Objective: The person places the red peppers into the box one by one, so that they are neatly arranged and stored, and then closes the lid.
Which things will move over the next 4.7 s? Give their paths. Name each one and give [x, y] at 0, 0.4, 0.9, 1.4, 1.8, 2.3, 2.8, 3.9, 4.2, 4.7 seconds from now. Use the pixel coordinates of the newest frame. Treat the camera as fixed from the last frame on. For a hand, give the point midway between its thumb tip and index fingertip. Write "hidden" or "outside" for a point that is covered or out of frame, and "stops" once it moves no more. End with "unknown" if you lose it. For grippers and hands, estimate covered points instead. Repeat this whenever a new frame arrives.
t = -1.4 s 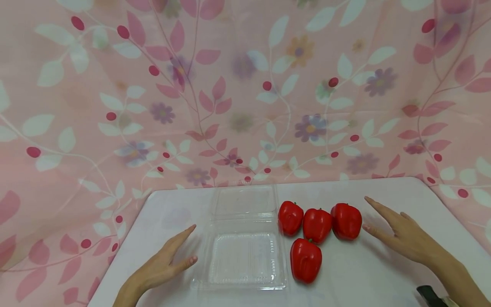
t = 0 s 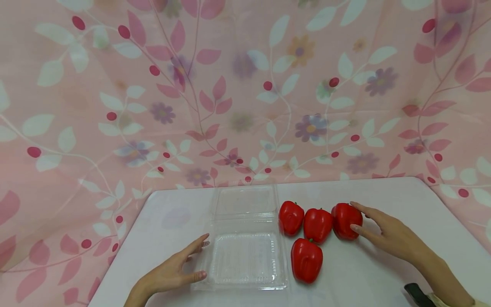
red bell pepper: [347, 220] [347, 220] [347, 220] [348, 222] [349, 224] [352, 226] [353, 227] stops
right hand: [352, 219] [349, 220] [347, 222] [348, 224] [350, 225] [354, 227] [354, 227] [355, 228] [356, 228] [360, 226]

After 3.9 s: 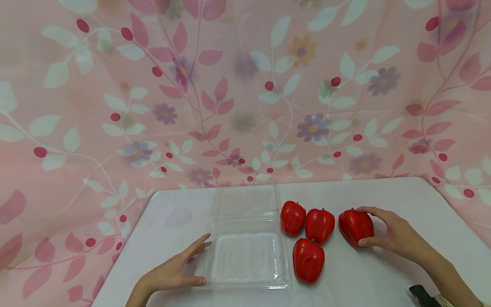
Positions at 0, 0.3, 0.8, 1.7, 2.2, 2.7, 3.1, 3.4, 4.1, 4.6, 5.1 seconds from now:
red bell pepper: [356, 229] [356, 229] [357, 229] [362, 230] [364, 231] [364, 231] [363, 232] [361, 230] [350, 222] [336, 218] [323, 216]
right hand: [357, 228] [359, 228] [362, 227] [365, 231] [368, 232] [370, 234] [370, 235] [368, 233] [357, 223] [343, 218] [330, 216]

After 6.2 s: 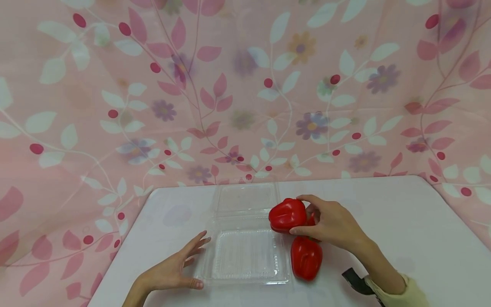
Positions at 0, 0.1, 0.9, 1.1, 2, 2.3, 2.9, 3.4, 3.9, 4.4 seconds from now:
red bell pepper: [288, 216] [285, 218] [263, 227] [257, 231] [240, 246] [234, 251] [226, 257] stops
right hand: [293, 217] [289, 218] [268, 228] [262, 232] [243, 248] [238, 254] [228, 263] [226, 264] [230, 258] [242, 251]

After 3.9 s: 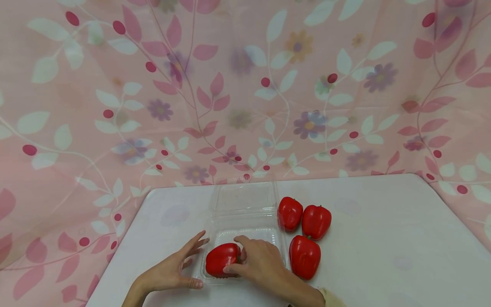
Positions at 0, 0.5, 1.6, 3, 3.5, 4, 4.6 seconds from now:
right hand: [228, 259] [240, 251] [278, 240] [303, 252] [305, 253] [306, 256] [310, 255]

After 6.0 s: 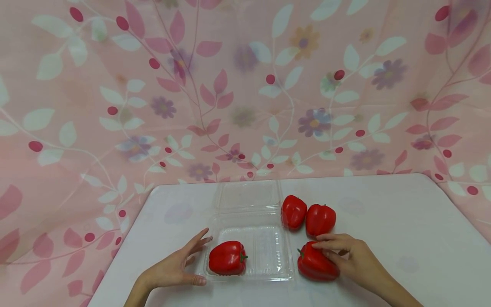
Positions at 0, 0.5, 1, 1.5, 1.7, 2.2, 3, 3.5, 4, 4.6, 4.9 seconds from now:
red bell pepper: [318, 261] [318, 260] [318, 260] [318, 260] [318, 260] [318, 259] [315, 254] [307, 249] [294, 244] [278, 244] [271, 247]
right hand: [317, 252] [311, 255] [310, 259] [310, 259] [311, 259] [311, 259] [308, 254] [300, 248] [288, 242] [272, 242] [265, 244]

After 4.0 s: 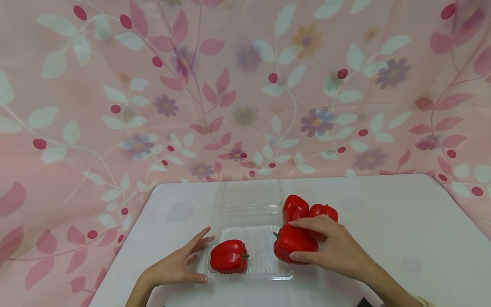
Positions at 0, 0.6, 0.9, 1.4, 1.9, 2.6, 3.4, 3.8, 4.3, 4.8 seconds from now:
red bell pepper: [295, 244] [279, 244] [272, 246] [266, 253] stops
right hand: [290, 241] [274, 241] [267, 243] [259, 251] [257, 255] [257, 258] [259, 262] [264, 263] [267, 265] [269, 263]

